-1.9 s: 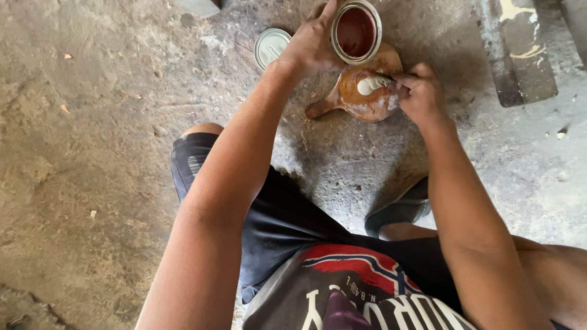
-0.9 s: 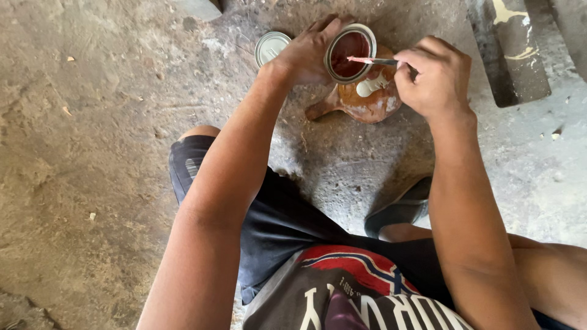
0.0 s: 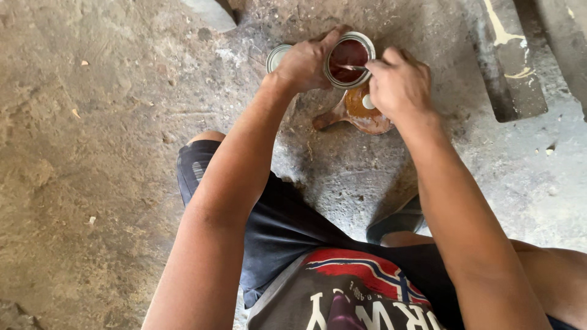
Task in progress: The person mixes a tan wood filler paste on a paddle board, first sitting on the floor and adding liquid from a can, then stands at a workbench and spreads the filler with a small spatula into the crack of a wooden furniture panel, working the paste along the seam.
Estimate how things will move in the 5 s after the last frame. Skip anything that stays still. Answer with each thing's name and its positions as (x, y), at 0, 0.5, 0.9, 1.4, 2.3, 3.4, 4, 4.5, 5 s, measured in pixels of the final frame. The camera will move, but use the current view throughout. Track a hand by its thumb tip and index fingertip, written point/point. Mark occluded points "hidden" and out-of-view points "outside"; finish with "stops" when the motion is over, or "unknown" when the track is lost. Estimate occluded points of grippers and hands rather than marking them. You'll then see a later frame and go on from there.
blue-labelled can of red paste: (349, 60) (352, 62) (344, 54) (354, 52) (354, 52) (354, 52) (354, 53) (535, 40) hidden
round silver can lid: (279, 59) (279, 59) (279, 59) (297, 65) (352, 39) (323, 42) (338, 30) outside hidden
small black-handled spatula: (353, 68) (358, 78) (390, 73) (410, 99) (414, 105) (438, 127) (435, 114) (446, 98) (459, 98)
left hand: (334, 84)/(347, 21) (338, 86)/(349, 29) (328, 77)/(341, 19) (292, 87)/(289, 36) (339, 57)/(341, 7) outside (350, 45)/outside (395, 10)/outside unknown
right hand: (379, 77)/(373, 67) (370, 77)/(366, 77) (410, 78)/(403, 72) (426, 108)/(425, 101) (430, 123)/(426, 109) (480, 141)/(464, 131) (473, 122)/(463, 120) (479, 103)/(463, 99) (501, 110)/(484, 98)

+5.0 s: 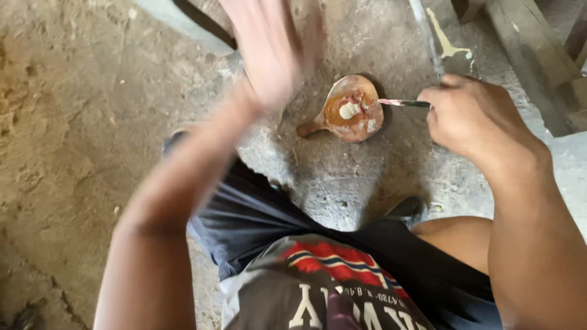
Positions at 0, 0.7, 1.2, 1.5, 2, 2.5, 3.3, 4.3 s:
wooden paddle mixing board: (351, 110) (373, 71) (400, 14) (413, 27) (388, 41) (345, 77) (350, 80) (352, 78)
small black-handled spatula: (405, 103) (420, 57) (417, 38) (453, 11) (375, 53) (360, 79) (365, 77) (351, 98)
right hand: (440, 112)/(428, 102) (448, 74)/(441, 58) (436, 61)/(434, 41) (468, 45)/(451, 27) (413, 72)/(402, 60) (376, 90)/(369, 78) (378, 88)/(373, 80) (366, 98)/(358, 92)

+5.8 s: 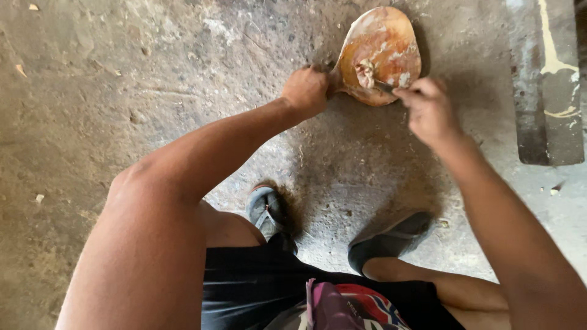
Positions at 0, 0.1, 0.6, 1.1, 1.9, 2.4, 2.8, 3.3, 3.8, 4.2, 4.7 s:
wooden paddle mixing board: (379, 58) (377, 58) (378, 58) (378, 56) (375, 57) (377, 58) (375, 56) (377, 69) stops
small black-handled spatula: (383, 87) (397, 69) (383, 77) (379, 81) (406, 59) (401, 75) (394, 62) (404, 62) (385, 63) (378, 62) (375, 75)
left hand: (323, 93)/(325, 91) (323, 93)/(325, 93) (326, 92)/(330, 89) (324, 92)/(324, 91) (323, 92)/(325, 91) (325, 91)/(326, 90) (322, 92)/(328, 88) (315, 91)/(331, 75) (315, 92)/(331, 78) (316, 93)/(330, 80) (318, 88)/(337, 83)
right hand: (410, 90)/(395, 86) (414, 83)/(404, 83) (400, 88)/(401, 91) (385, 105)/(378, 88) (426, 89)/(418, 74) (405, 103)/(404, 84) (410, 81)/(401, 70) (423, 74)/(412, 61) (406, 77)/(397, 64) (399, 72)/(387, 61) (397, 70)/(389, 70)

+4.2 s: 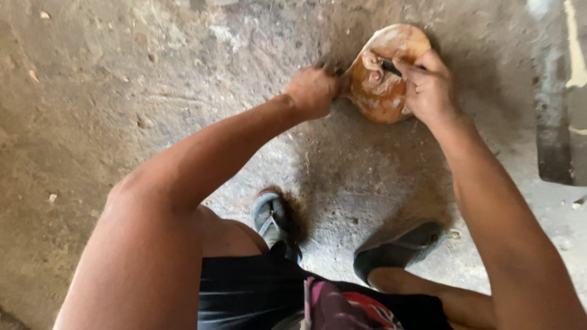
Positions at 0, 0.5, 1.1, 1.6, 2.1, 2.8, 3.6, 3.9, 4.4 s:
small black-handled spatula: (390, 67) (386, 80) (410, 78) (385, 99) (402, 89) (383, 94) (402, 85) (405, 82) (411, 80)
right hand: (412, 78)/(399, 66) (410, 76)/(401, 75) (413, 114)/(404, 94) (402, 116)/(401, 104) (397, 112)/(397, 102) (405, 114)/(399, 98) (419, 113)/(413, 95) (411, 105)/(409, 87) (412, 111)/(420, 86)

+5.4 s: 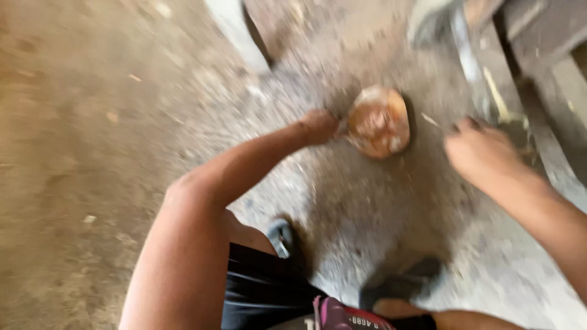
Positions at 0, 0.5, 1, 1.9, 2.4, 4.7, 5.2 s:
small black-handled spatula: (437, 124) (395, 154) (425, 170) (413, 191) (417, 191) (319, 106) (332, 113)
right hand: (457, 149)/(456, 146) (431, 158)/(425, 154) (463, 182)/(446, 169) (444, 196)/(430, 186) (450, 195)/(435, 185) (335, 117)/(340, 114) (353, 118)/(348, 114)

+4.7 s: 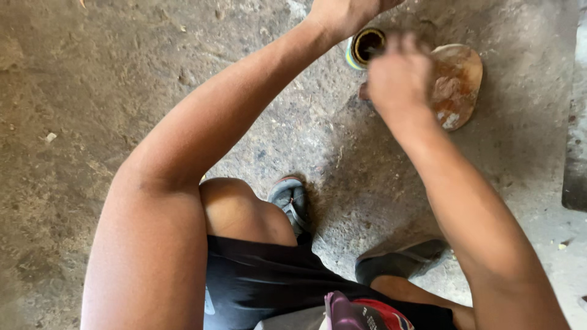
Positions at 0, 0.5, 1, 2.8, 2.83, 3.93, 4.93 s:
wooden paddle mixing board: (453, 86) (453, 86) (453, 86) (453, 86) (453, 86) (453, 86) outside
small black-handled spatula: (374, 51) (391, 65) (435, 89) (449, 112) (450, 109) (455, 101) outside
right hand: (391, 71)/(397, 68) (417, 78)/(410, 71) (459, 103)/(454, 96) (454, 128)/(460, 116) (455, 127)/(461, 115) (466, 115)/(466, 105) outside

